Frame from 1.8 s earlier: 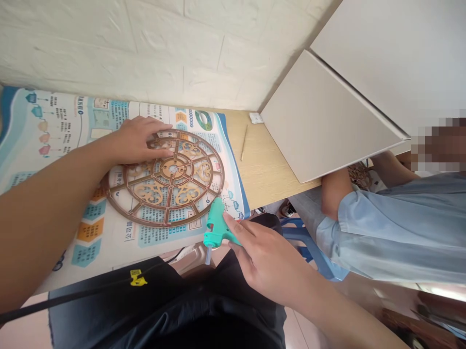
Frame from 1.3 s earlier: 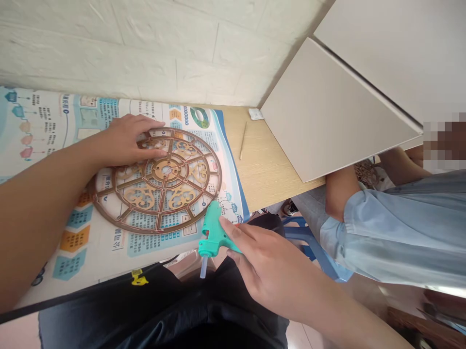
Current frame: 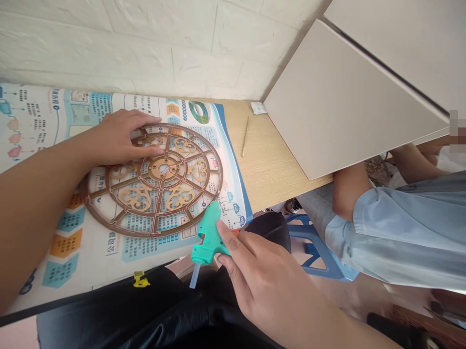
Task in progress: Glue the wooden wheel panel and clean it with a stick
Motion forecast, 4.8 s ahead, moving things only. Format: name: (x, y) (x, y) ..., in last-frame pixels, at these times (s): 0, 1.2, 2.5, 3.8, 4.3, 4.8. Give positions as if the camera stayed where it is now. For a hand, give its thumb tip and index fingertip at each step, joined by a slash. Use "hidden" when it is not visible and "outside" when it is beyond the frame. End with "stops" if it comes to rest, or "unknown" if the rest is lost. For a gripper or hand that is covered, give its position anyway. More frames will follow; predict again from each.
teal hot glue gun: (210, 237) (211, 234) (213, 234) (214, 232) (216, 233) (271, 211)
right hand: (226, 255)/(215, 222) (227, 256)/(217, 223) (230, 254)/(217, 221) (234, 252)/(225, 246) (234, 249)/(228, 238) (286, 226)/(284, 214)

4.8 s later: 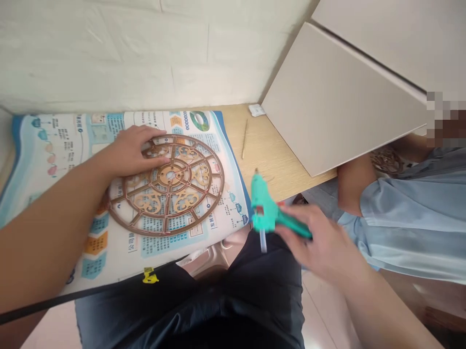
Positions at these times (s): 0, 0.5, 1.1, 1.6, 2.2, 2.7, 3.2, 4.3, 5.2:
round wooden wheel panel: (167, 181) (167, 183) (167, 182) (167, 183) (168, 182) (157, 189) (191, 96) (155, 90) (160, 107)
teal hot glue gun: (268, 208) (258, 173) (263, 175) stops
thin wooden stick: (244, 140) (244, 140) (244, 140) (244, 140) (244, 140) (244, 140) hidden (255, 113) (239, 166)
left hand: (169, 159)/(166, 136) (162, 150)/(162, 136) (161, 151)/(162, 137) (161, 153)/(163, 138) (157, 145)/(157, 132) (141, 129)/(147, 134) (42, 70)/(133, 102) (164, 138)/(170, 135) (173, 147)/(176, 131)
right hand: (280, 221)/(278, 210) (260, 184)/(260, 180) (213, 219)/(210, 210) (210, 223)/(208, 212) (220, 218)/(225, 194) (213, 187)/(215, 186) (239, 126)/(232, 131) (250, 109)/(249, 114) (193, 159)/(194, 162)

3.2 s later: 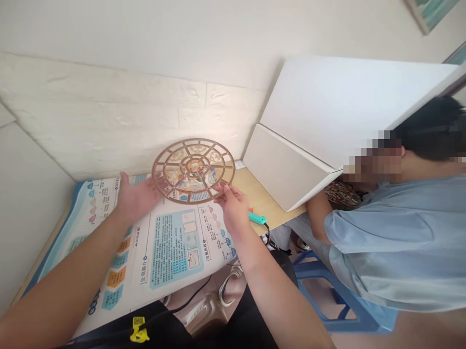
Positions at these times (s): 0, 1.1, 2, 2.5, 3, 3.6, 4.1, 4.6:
round wooden wheel panel: (194, 171) (174, 166) (175, 173) stops
thin wooden stick: hidden (233, 172) (223, 206) (224, 205) (224, 203) (208, 180) (211, 237) (208, 201)
left hand: (124, 165)/(160, 172) (177, 192)/(179, 189) (181, 196)/(183, 186) (182, 197)/(184, 186) (182, 197)/(185, 194) (183, 195)/(186, 187) (182, 196)/(184, 189) (182, 197)/(184, 193)
right hand: (221, 184)/(218, 186) (230, 171)/(229, 173) (194, 204)/(194, 205) (196, 201)/(197, 204) (196, 201)/(197, 205) (204, 201)/(220, 179) (205, 252)/(194, 234) (189, 206)/(194, 212)

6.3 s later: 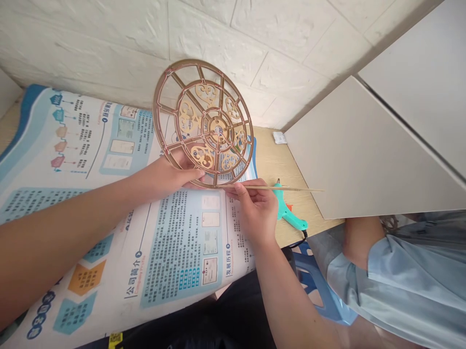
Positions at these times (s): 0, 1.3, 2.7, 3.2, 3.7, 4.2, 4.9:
thin wooden stick: (271, 188) (272, 187) (274, 196) stops
left hand: (212, 171)/(212, 156) (214, 169)/(212, 159) (217, 172)/(218, 170) stops

